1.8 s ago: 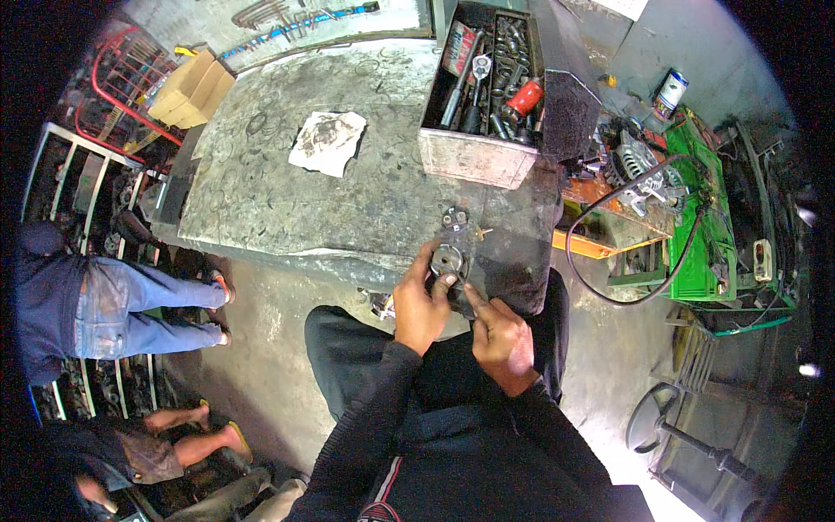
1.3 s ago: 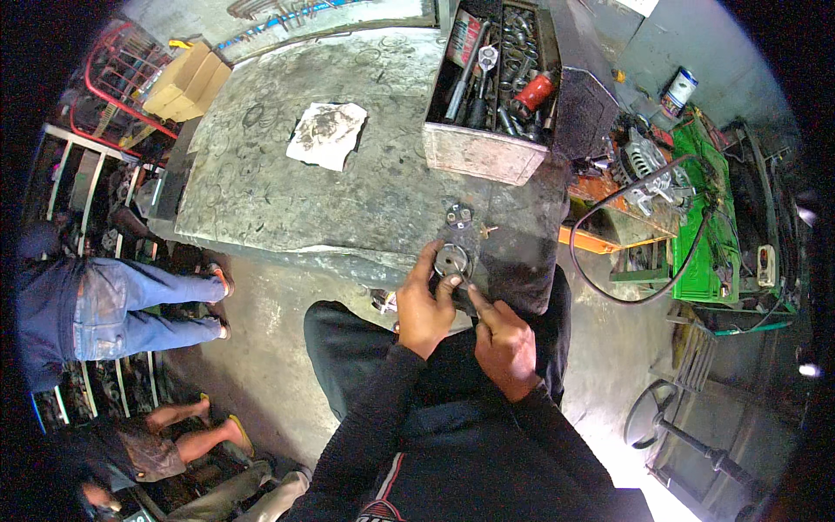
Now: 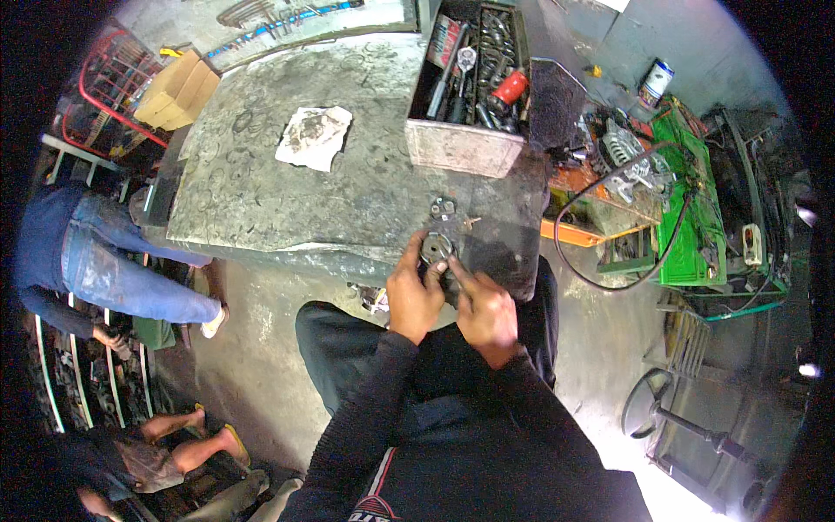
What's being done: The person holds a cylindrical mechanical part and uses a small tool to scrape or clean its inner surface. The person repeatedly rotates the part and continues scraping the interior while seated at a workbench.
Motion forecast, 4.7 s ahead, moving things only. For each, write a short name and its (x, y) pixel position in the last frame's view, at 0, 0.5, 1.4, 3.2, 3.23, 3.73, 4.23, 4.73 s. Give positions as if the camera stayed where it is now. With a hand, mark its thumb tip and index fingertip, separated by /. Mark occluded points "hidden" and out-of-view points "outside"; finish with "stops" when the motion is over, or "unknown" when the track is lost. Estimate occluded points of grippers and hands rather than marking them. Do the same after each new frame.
right hand: (466, 294)/(453, 259) (464, 288)/(451, 255) (483, 286)/(458, 260) (478, 282)/(453, 259) (481, 284)/(456, 262) (468, 269)/(444, 249) (470, 269)/(447, 250) (480, 280)/(456, 261)

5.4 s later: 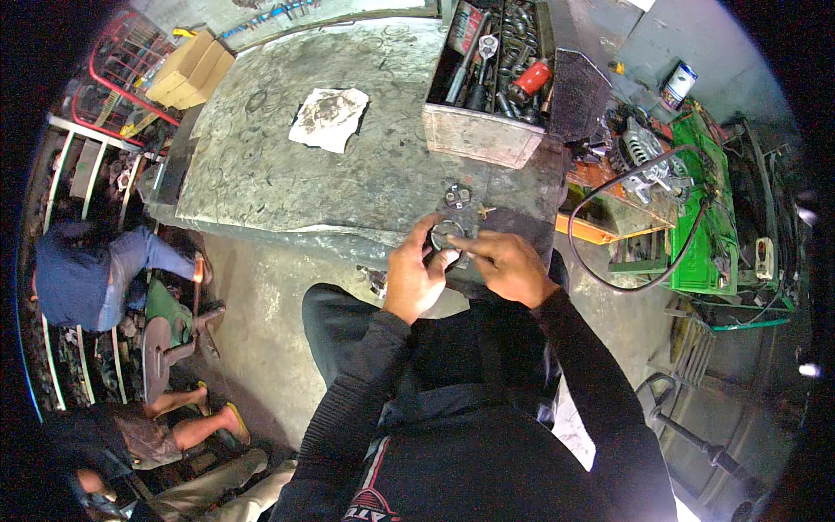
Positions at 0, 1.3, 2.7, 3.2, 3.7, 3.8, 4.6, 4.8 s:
cylindrical metal part: (446, 236) (448, 239) (438, 292) (444, 282) (461, 237) (459, 240) (461, 235) (464, 236)
thin metal scraping tool: (451, 239) (568, 283) (560, 303) (553, 306) (529, 310) (527, 308) (479, 267) (477, 262)
left hand: (454, 253)/(442, 218) (464, 261)/(442, 218) (464, 307)/(419, 270) (473, 290)/(423, 265) (481, 245)/(446, 225) (476, 253)/(449, 222) (466, 253)/(454, 216) (459, 250)/(456, 217)
right hand: (480, 260)/(457, 242) (570, 307)/(567, 283) (558, 330)/(562, 302) (553, 335)/(558, 305) (536, 330)/(522, 299) (536, 331)/(520, 298) (485, 293)/(484, 266) (480, 289)/(479, 259)

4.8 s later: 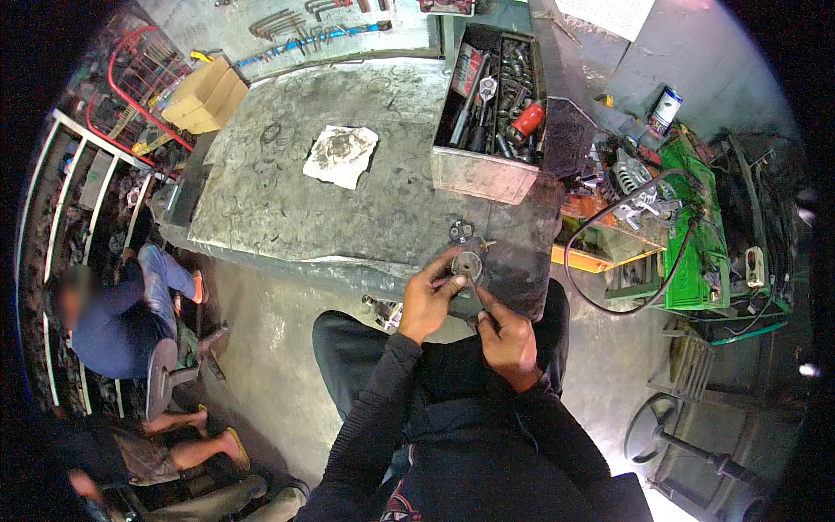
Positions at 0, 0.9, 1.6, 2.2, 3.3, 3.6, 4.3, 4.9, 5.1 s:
thin metal scraping tool: (478, 291) (473, 293) (466, 276) (473, 291) (476, 294) (478, 287) (473, 284) (476, 287) (480, 294)

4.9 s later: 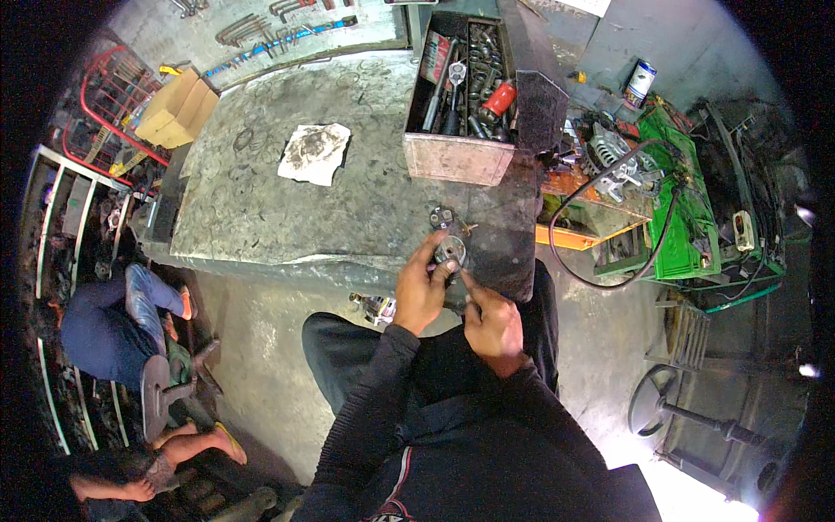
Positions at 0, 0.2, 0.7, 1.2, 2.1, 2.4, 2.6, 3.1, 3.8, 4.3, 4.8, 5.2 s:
thin metal scraping tool: (462, 271) (467, 279) (467, 271) (460, 264) (463, 269) (459, 265) (467, 272) (464, 274) (453, 254) (461, 262) (464, 273) (456, 255)
right hand: (471, 302)/(464, 271) (473, 309)/(466, 278) (472, 300)/(465, 268) (467, 299)/(461, 265) (471, 301)/(466, 271) (466, 294)/(462, 259) (471, 302)/(468, 268) (470, 306)/(464, 273) (464, 282)/(456, 251) (468, 290)/(462, 256) (474, 306)/(467, 275) (461, 281)/(457, 247)

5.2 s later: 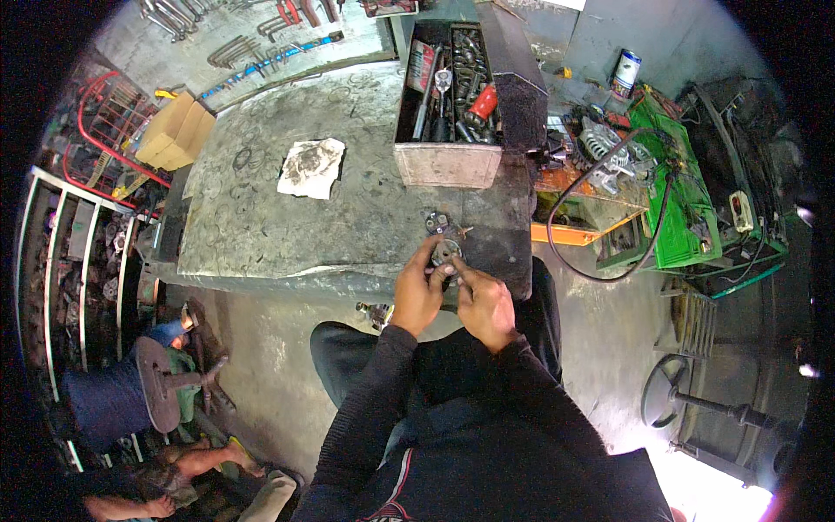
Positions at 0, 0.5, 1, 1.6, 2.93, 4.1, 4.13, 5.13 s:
cylindrical metal part: (446, 253) (446, 255) (448, 256) (444, 256) (443, 257) (449, 270) (448, 265) (447, 257)
thin metal scraping tool: (454, 261) (456, 267) (461, 275) (453, 265) (457, 269) (469, 291) (466, 284) (460, 274)
right hand: (461, 286)/(455, 253) (468, 298)/(459, 268) (472, 302)/(461, 274) (470, 294)/(455, 265) (491, 292)/(467, 269) (488, 314)/(468, 289) (486, 309)/(466, 283) (478, 301)/(462, 276)

